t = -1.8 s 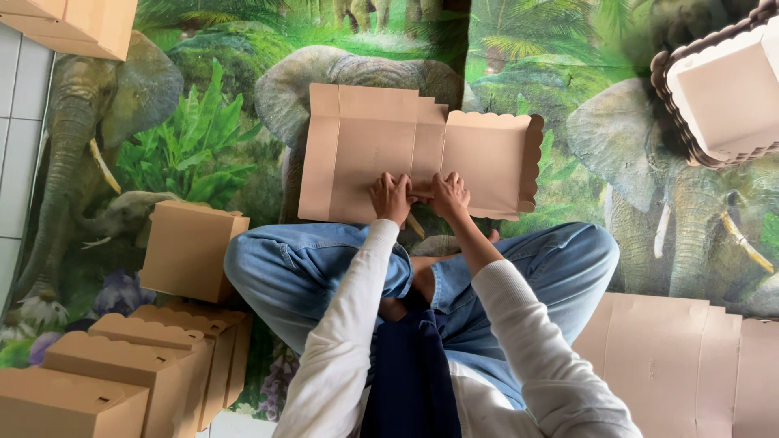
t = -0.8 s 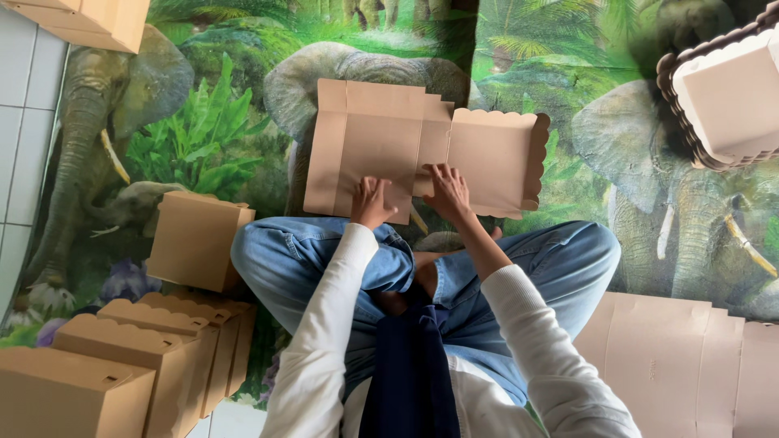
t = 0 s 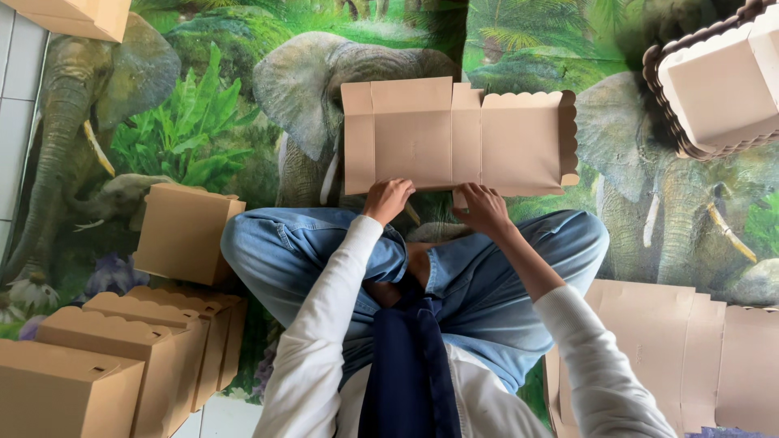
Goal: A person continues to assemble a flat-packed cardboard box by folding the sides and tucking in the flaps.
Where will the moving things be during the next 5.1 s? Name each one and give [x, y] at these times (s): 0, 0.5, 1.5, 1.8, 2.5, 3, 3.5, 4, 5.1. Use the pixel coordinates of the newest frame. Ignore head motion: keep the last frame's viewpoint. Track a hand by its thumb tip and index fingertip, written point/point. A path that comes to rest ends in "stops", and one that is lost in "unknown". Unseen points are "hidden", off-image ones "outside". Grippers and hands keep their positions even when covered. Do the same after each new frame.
brown cardboard box blank with scalloped lid: [460, 141] [458, 139] [458, 140] [461, 140] [457, 139] [456, 139] [462, 138] [498, 133] [495, 133]
left hand: [414, 189]/[409, 192] [414, 175]/[405, 165] [410, 180]/[404, 170] [410, 182]/[401, 171] [395, 183]/[384, 170] [373, 184]/[359, 173] [357, 188]/[345, 165] [383, 194]/[387, 167] [392, 178]/[386, 185]
right hand: [452, 209]/[458, 191] [439, 182]/[450, 181] [433, 184]/[438, 171] [414, 182]/[424, 175] [436, 186]/[450, 168] [444, 186]/[460, 171] [425, 177]/[424, 144] [449, 184]/[434, 184] [411, 185]/[415, 179]

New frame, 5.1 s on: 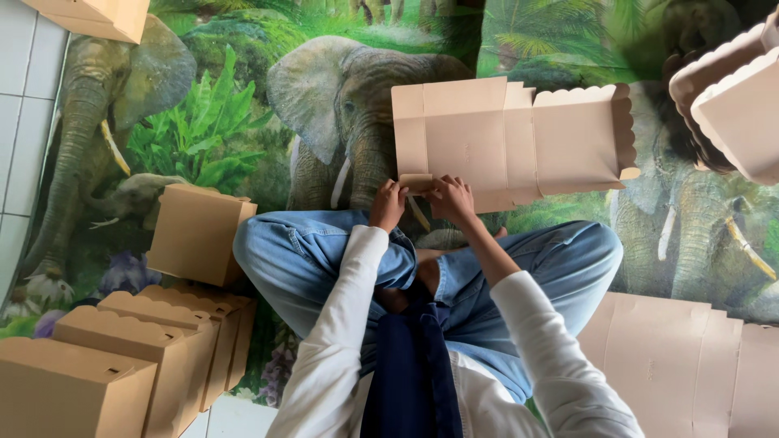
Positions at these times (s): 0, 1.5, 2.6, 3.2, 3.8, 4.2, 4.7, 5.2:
brown cardboard box blank with scalloped lid: [514, 144] [513, 143] [513, 150] [480, 171] [445, 120] stops
left hand: [407, 187]/[401, 194] [409, 193]/[402, 183] [394, 171]/[381, 171] [377, 163]/[376, 163] [370, 203]/[363, 208] [389, 194]/[384, 192] stops
right hand: [426, 194]/[430, 188] [416, 195]/[426, 181] [419, 192]/[414, 183] [437, 245]/[425, 253] [400, 212]/[393, 189] [404, 197]/[389, 180] [401, 200]/[383, 186] [407, 208]/[399, 186]

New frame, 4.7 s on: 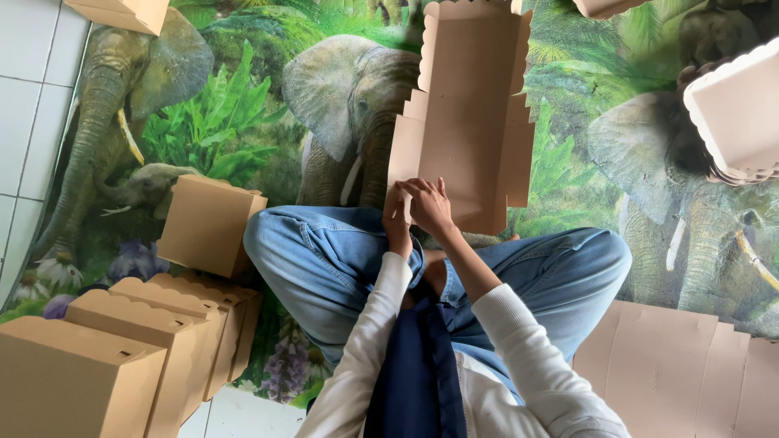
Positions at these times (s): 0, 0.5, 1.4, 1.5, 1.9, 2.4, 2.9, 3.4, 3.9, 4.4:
left hand: [401, 190]/[396, 184] [400, 195]/[395, 187] [402, 187]/[399, 180] [406, 190]/[401, 185] [405, 193]/[404, 192] [408, 198]/[407, 195] [415, 203]/[414, 203] [409, 201]/[409, 203] stops
right hand: [417, 199]/[399, 185] [422, 207]/[414, 186] [454, 224]/[453, 213] [444, 228]/[446, 212] [431, 210]/[437, 221] [431, 208]/[436, 217] [421, 209]/[433, 210] stops

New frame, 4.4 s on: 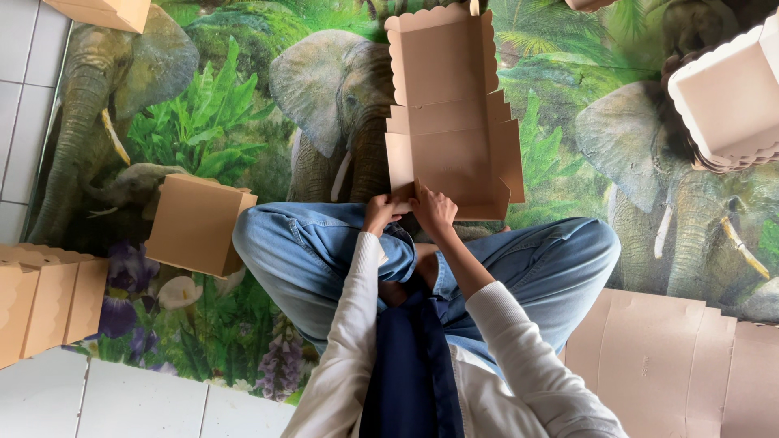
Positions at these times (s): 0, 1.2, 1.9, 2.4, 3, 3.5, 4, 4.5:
brown cardboard box blank with scalloped lid: [450, 116] [448, 116] [447, 116] [448, 116] [443, 117] [441, 115] [441, 103] [448, 98]
left hand: [400, 195]/[398, 196] [403, 201]/[399, 202] [390, 200]/[394, 196] [398, 200]/[402, 201] [401, 201]/[402, 203] [405, 203]/[402, 199] [410, 170]/[401, 162] [480, 161]/[481, 119]
right hand: [410, 200]/[422, 198] [408, 201]/[419, 198] [426, 200]/[436, 213] [412, 200]/[417, 195] [409, 200]/[416, 186] [409, 205]/[412, 196] [447, 175]/[440, 178] [486, 188]/[473, 180]

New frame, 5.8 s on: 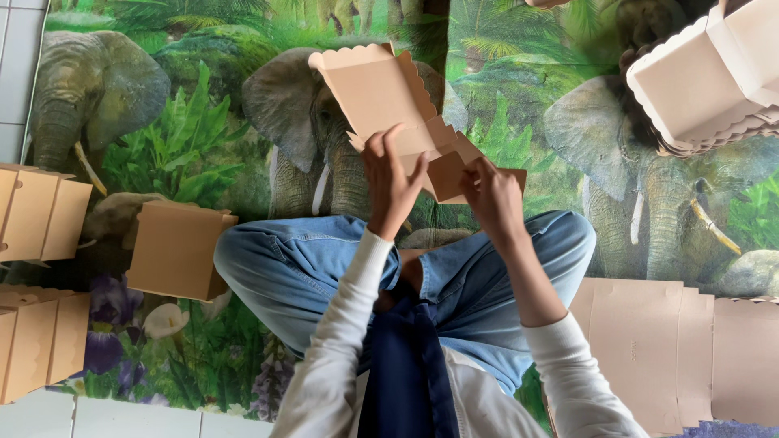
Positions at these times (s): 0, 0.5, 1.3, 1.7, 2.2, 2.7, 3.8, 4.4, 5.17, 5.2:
brown cardboard box blank with scalloped lid: [399, 127] [404, 131] [438, 126] [437, 125] [433, 126] stops
left hand: [425, 157]/[402, 125] [379, 207]/[379, 203] [398, 205]/[398, 204] [396, 210]/[398, 211] [393, 211]/[394, 214] [397, 209]/[397, 212] [404, 205]/[405, 211] [404, 206]/[404, 214] stops
right hand: [466, 176]/[466, 174] [409, 212]/[413, 209] [411, 209]/[416, 205] [407, 207]/[413, 199] [404, 208]/[411, 200] [417, 222]/[421, 217] [421, 204]/[418, 205] [410, 207]/[411, 205] stops

